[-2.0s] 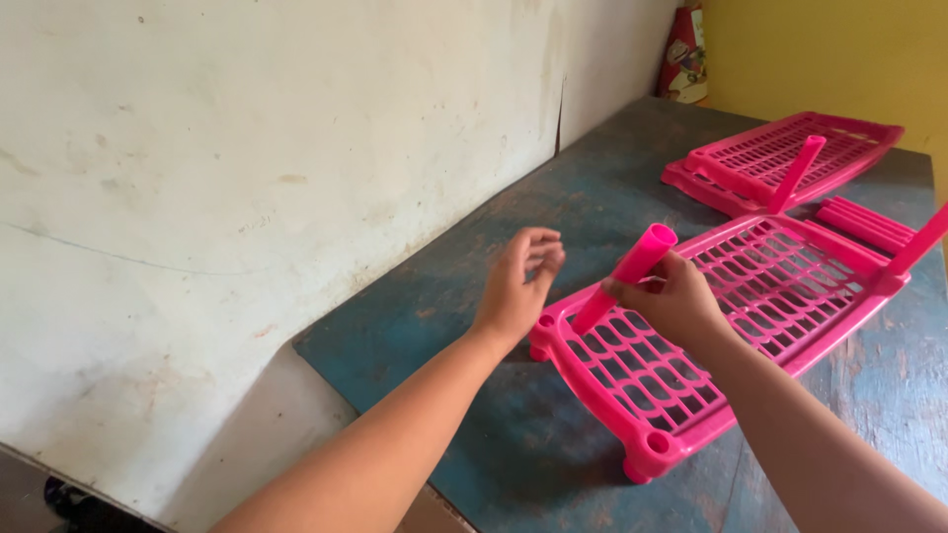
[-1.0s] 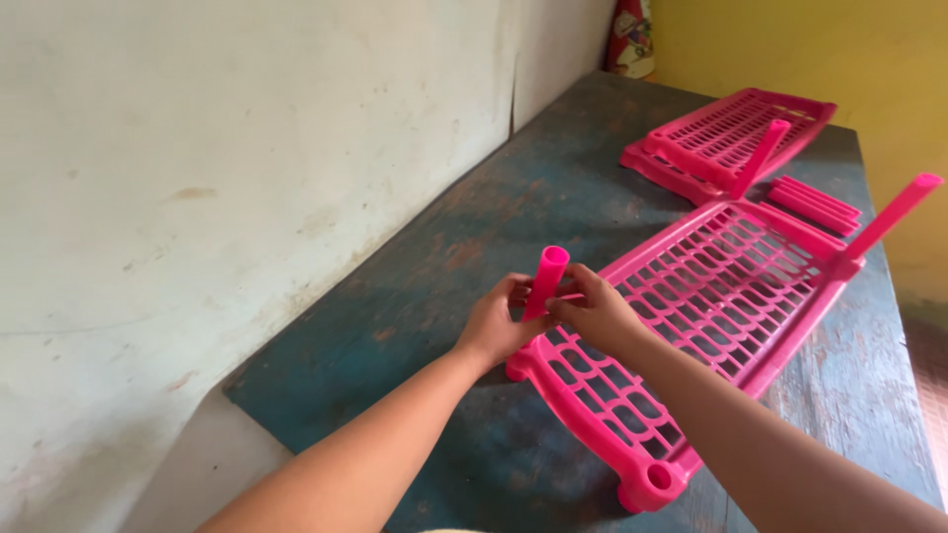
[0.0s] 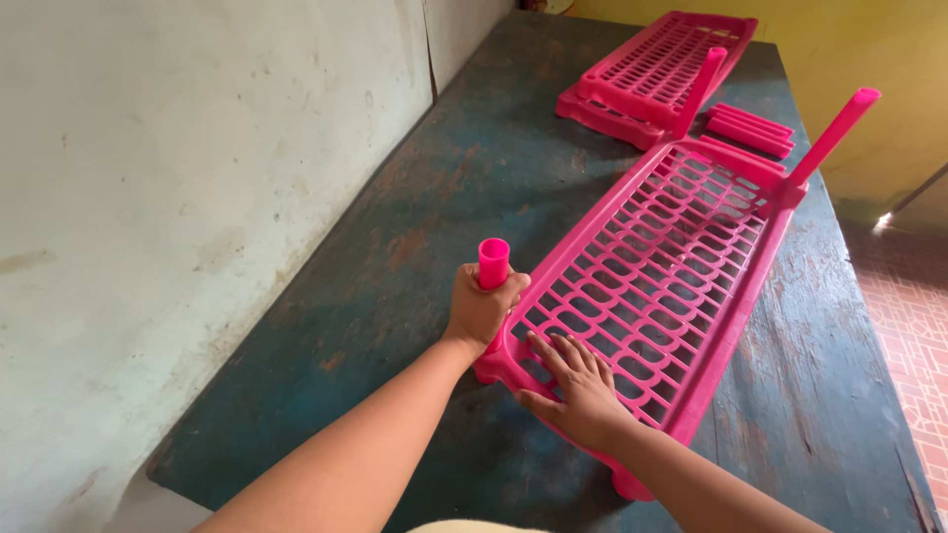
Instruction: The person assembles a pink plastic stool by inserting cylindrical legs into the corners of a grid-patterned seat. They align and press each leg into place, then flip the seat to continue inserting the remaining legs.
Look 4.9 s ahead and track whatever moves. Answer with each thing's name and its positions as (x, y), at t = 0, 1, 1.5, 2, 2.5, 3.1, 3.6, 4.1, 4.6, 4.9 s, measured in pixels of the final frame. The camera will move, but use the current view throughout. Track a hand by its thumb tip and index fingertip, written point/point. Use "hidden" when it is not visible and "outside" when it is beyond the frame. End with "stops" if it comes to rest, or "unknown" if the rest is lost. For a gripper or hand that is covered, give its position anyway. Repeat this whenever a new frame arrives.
left hand: (526, 277)/(518, 294) (536, 264)/(520, 288) (529, 256)/(516, 276) (531, 252)/(519, 284) (527, 264)/(511, 276) (529, 265)/(512, 292) (521, 259)/(512, 278) (528, 277)/(516, 294) (522, 260)/(509, 277) (529, 262)/(516, 288)

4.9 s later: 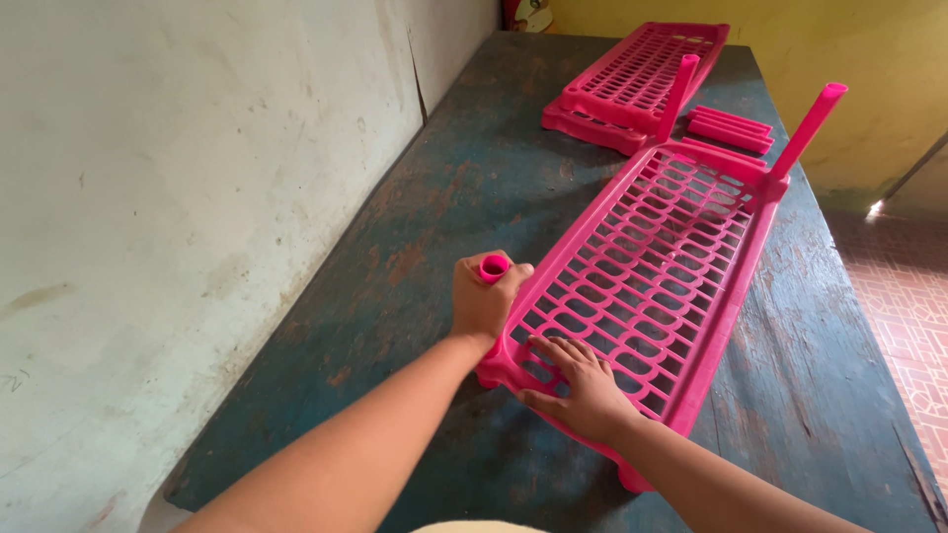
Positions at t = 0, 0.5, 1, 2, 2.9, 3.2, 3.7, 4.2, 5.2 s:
left hand: (525, 265)/(514, 290) (522, 270)/(505, 282) (524, 280)/(518, 294) (525, 277)/(506, 293) (520, 295)/(510, 302) (520, 285)/(506, 294) (516, 295)/(510, 307) (515, 279)/(501, 291) (510, 277)/(503, 293)

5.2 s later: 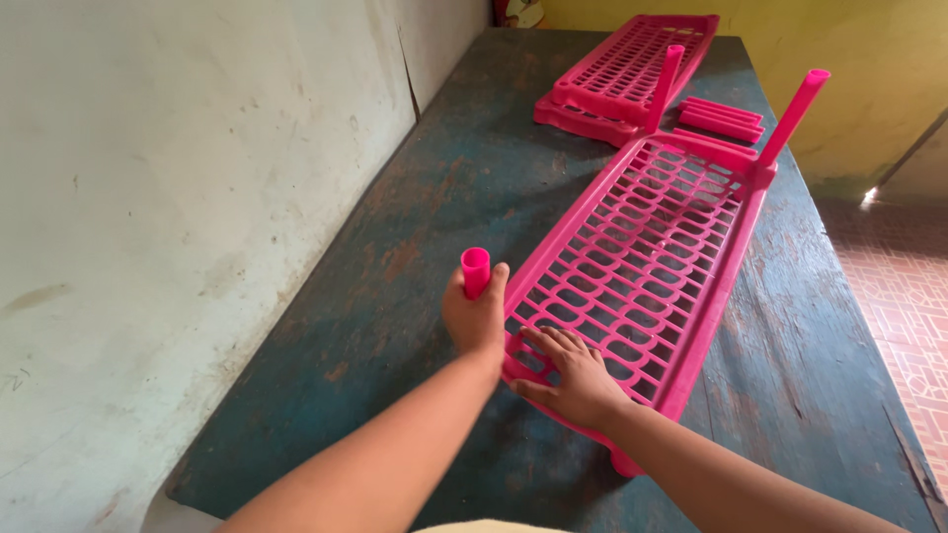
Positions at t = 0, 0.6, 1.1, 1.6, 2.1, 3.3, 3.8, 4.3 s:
left hand: (503, 268)/(496, 284) (512, 291)/(498, 305) (510, 257)/(506, 278) (514, 275)/(499, 288) (505, 277)/(502, 299) (513, 272)/(503, 288) (510, 258)/(496, 273) (509, 266)/(486, 283)

